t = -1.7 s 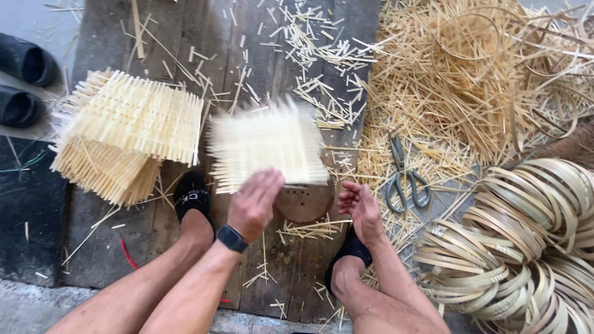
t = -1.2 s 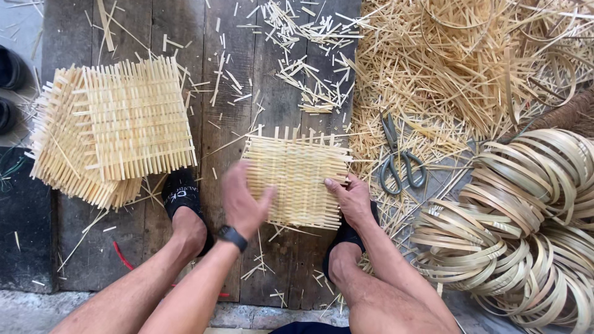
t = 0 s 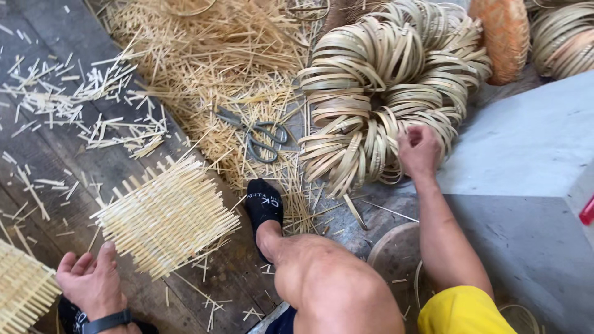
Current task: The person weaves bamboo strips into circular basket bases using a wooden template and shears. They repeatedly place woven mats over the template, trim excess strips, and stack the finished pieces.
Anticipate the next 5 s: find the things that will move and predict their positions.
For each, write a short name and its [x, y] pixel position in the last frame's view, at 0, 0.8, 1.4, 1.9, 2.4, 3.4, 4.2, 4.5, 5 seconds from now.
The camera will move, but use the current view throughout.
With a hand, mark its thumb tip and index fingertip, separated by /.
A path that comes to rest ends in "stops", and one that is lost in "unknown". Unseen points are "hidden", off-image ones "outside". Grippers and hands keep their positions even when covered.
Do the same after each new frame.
bamboo ring: [355, 212] [362, 200] [233, 221] [188, 283] [170, 266] [146, 231] [183, 216] hidden hidden
left hand: [110, 247]/[74, 255] [104, 241]/[73, 246] [180, 203]/[193, 188] [61, 227]/[127, 256] [22, 253]/[141, 235] [68, 228]/[98, 227] [124, 227]/[155, 219] [138, 223]/[142, 214] [165, 219]/[169, 211]
right hand: [400, 134]/[408, 131] [358, 201]/[359, 202] [221, 196]/[202, 174] [120, 261]/[101, 259] [115, 253]/[94, 241] [173, 169]/[166, 192] [193, 143]/[203, 167] [301, 83]/[304, 92] [325, 141]/[309, 121]

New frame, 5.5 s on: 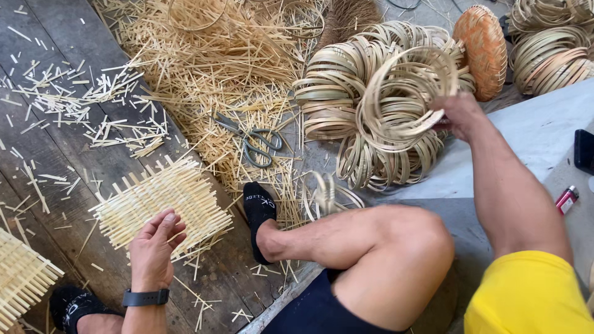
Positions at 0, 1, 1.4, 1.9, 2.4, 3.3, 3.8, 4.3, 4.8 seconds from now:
bamboo ring: hidden hidden hidden hidden hidden [164, 238] [169, 255] [178, 243] [152, 227]
bunch of bamboo rings: [329, 197] [312, 213] [328, 209] [461, 73] [420, 82] [405, 73] stops
left hand: [168, 218]/[171, 212] [173, 221]/[175, 216] [177, 221]/[177, 215] [177, 221]/[178, 215] [175, 220]/[174, 213] [91, 205]/[125, 196] [80, 207]/[130, 205] [64, 205]/[130, 233] [84, 223]/[123, 217]
right hand: [428, 105]/[428, 99] [292, 235]/[296, 212] [302, 217]/[304, 213] [405, 107]/[414, 100] [406, 106]/[400, 110] [162, 197]/[120, 199] [121, 220]/[101, 211] [126, 217]/[115, 209] [157, 197]/[152, 184]

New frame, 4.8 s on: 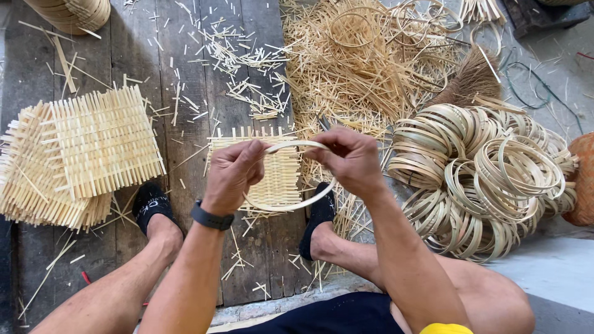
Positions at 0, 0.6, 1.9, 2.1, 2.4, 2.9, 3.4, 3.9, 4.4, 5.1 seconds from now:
bamboo ring: [289, 175] [288, 149] [280, 177] [280, 177] [264, 170] [258, 180] [255, 181] [256, 183] [255, 186] [265, 177]
left hand: [257, 145]/[273, 156] [226, 134]/[240, 147] [235, 137]/[235, 160] [236, 140]/[237, 161] [227, 152]/[228, 160] [226, 179]/[223, 175] [227, 181]/[222, 177] [227, 184]/[221, 179] [226, 185]/[222, 180] [252, 155]/[253, 151]
right hand: [304, 156]/[306, 145] [346, 134]/[320, 140] [325, 136]/[327, 163] [323, 136]/[326, 161] [299, 161]/[301, 156] [287, 174]/[288, 167] [285, 174]/[286, 169] [284, 176]/[286, 171] [284, 177]/[287, 172] [255, 210]/[247, 171]

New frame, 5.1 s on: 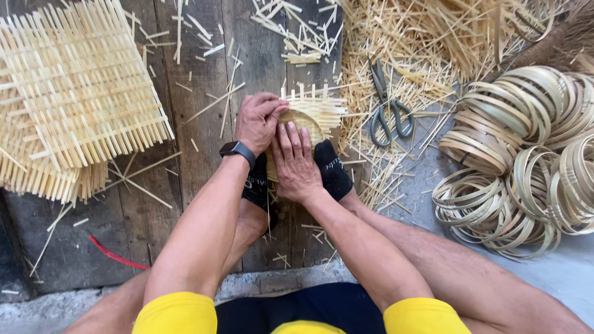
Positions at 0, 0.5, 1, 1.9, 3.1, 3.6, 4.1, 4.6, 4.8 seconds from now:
woven bamboo mat: [302, 121] [302, 121] [292, 140] [292, 146] [334, 136] [344, 122] [347, 147] [345, 151] [344, 153]
round wooden template with block handle: hidden hidden hidden hidden [296, 143] [301, 127] [305, 135] [312, 131] [311, 132]
metal shears: [386, 107] [386, 107] [386, 107] [386, 107] [382, 122] [384, 162] [386, 117] [379, 152] [353, 157]
bamboo ring: [295, 139] [296, 141] [291, 147] [291, 149] [296, 143] [301, 126] [305, 135] [312, 130] [311, 131]
left hand: [284, 108]/[285, 102] [285, 111]/[284, 103] [286, 112]/[284, 104] [284, 106]/[284, 107] [284, 170]/[281, 152] [310, 155]/[312, 112] [317, 157]/[308, 115] [317, 157]/[322, 119] [317, 158]/[321, 119]
right hand: [278, 174]/[275, 129] [274, 180]/[273, 135] [278, 188]/[286, 181] [290, 112]/[292, 104] [381, 149]/[399, 136] [391, 176]/[391, 171] [378, 127]/[379, 135] [361, 161]/[362, 169] [342, 167]/[351, 182]

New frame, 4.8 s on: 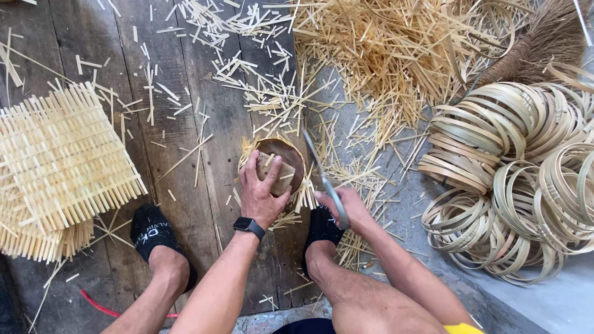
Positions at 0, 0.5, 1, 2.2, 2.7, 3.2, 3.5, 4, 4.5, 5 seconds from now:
woven bamboo mat: [303, 188] [311, 185] [294, 204] [275, 150] [269, 149] [245, 149] [259, 137] [269, 135] [283, 136] [279, 144]
metal shears: [327, 183] [330, 168] [335, 160] [329, 155] [322, 150] [323, 150] [331, 148] [332, 161] [323, 150] [328, 152]
left hand: [288, 190]/[281, 156] [302, 188]/[265, 155] [287, 195]/[278, 150] [293, 186]/[270, 148] [283, 192]/[289, 150] [291, 182]/[254, 145] [287, 190]/[269, 142] [285, 193]/[266, 145] [293, 191]/[262, 148] [281, 200]/[286, 152]
right hand: [316, 195]/[328, 207] [344, 180]/[353, 172] [351, 162]/[355, 158] [338, 163]/[353, 156] [338, 160]/[347, 148] [336, 160]/[345, 149] [340, 160]/[355, 145] [339, 173]/[356, 160] [339, 161]/[349, 153] [346, 154]/[354, 151]

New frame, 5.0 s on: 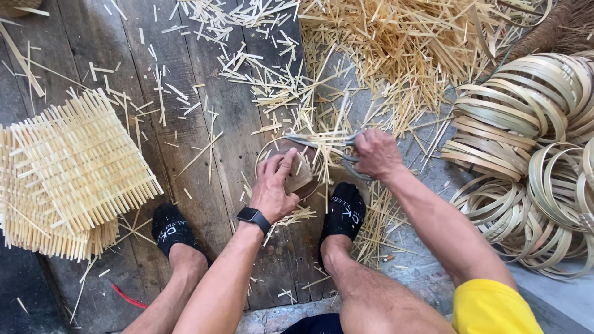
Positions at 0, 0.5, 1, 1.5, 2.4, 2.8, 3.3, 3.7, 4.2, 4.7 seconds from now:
woven bamboo mat: [288, 141] [288, 140] [287, 140] hidden hidden hidden hidden hidden [300, 158] [296, 159]
round wooden template with block handle: [291, 170] [289, 169] [294, 175] [294, 175] [294, 175] [297, 179] [299, 168] [293, 167] [303, 183] [303, 184]
metal shears: [339, 146] [343, 143] [352, 140] [385, 138] stops
left hand: [292, 198]/[294, 149] [286, 197]/[304, 160] [300, 201]/[304, 162] [300, 146]/[295, 142] [276, 161]/[269, 154] [273, 160]/[266, 151] [277, 185]/[281, 184] [269, 183]/[266, 174] [295, 162]/[291, 149] [284, 168]/[284, 158]
right hand: [358, 147]/[367, 143] [361, 148]/[371, 146] [366, 147]/[376, 146] [325, 173]/[329, 166] [320, 162]/[322, 155] [320, 165]/[326, 160] [321, 179]/[319, 180] [320, 175]/[335, 157] [294, 208]/[308, 169] [295, 204]/[309, 171]

